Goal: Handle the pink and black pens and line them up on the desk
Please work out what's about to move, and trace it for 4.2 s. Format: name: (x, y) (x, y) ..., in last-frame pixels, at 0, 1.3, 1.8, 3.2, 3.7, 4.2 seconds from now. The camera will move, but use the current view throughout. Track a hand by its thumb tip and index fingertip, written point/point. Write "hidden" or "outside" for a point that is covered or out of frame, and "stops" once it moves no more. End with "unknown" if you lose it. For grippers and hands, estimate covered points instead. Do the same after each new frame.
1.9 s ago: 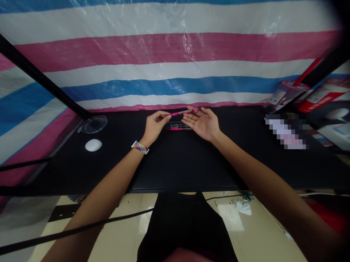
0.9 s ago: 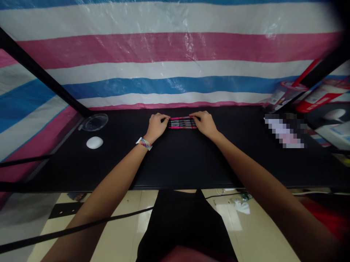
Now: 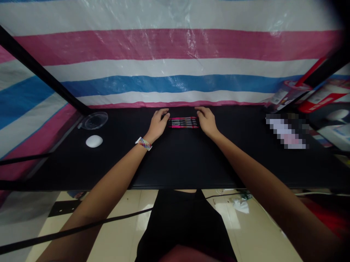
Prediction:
pink pen: (183, 127) (180, 132) (183, 120) (182, 114) stops
left hand: (168, 114)/(170, 110) (167, 110)/(171, 112) (178, 118)/(179, 120) (173, 113)/(172, 114) (171, 112)/(170, 113) (170, 110)/(169, 118)
right hand: (198, 112)/(193, 109) (181, 132)/(178, 132) (183, 121)/(182, 121) (192, 113)/(192, 111) stops

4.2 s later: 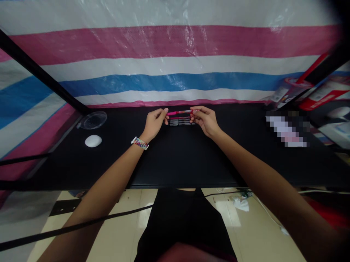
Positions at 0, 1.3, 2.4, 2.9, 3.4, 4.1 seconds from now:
left hand: (169, 109)/(168, 117) (169, 113)/(168, 112) (172, 114)/(167, 101) (171, 114)/(170, 115) (170, 112)/(169, 113) (170, 111)/(170, 110)
right hand: (192, 111)/(192, 109) (193, 114)/(193, 110) (190, 115)/(190, 111) (191, 114)/(191, 112) (198, 106)/(187, 106) (198, 107)/(189, 106)

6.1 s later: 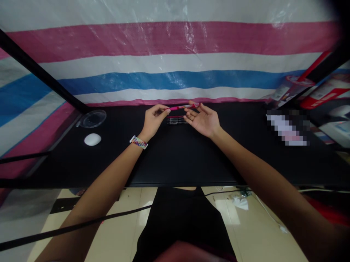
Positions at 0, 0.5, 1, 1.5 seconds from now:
right hand: (199, 102)/(191, 103) (196, 103)/(190, 104) (194, 111)/(189, 108) (195, 113)/(188, 112)

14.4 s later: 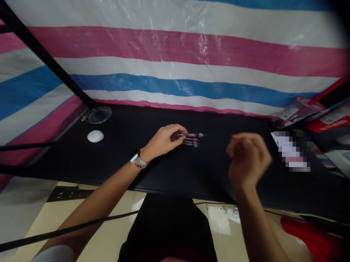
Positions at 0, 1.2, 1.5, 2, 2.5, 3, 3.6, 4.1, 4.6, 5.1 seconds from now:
black pen: (190, 135) (185, 118) (184, 118) (184, 118) (184, 117) (185, 116) stops
left hand: (184, 137)/(187, 135) (176, 118)/(177, 118) (177, 115)/(176, 122) (175, 112)/(171, 127) (174, 113)/(172, 119) (172, 115)/(172, 115) (170, 113)/(169, 113) stops
right hand: (239, 135)/(229, 134) (193, 116)/(193, 118) (193, 117)/(193, 117) (197, 118)/(196, 116) (196, 118)/(198, 116) (197, 117)/(199, 116) (200, 117)/(202, 115) (201, 116)/(203, 115) (204, 116)/(206, 115) (205, 116)/(206, 115)

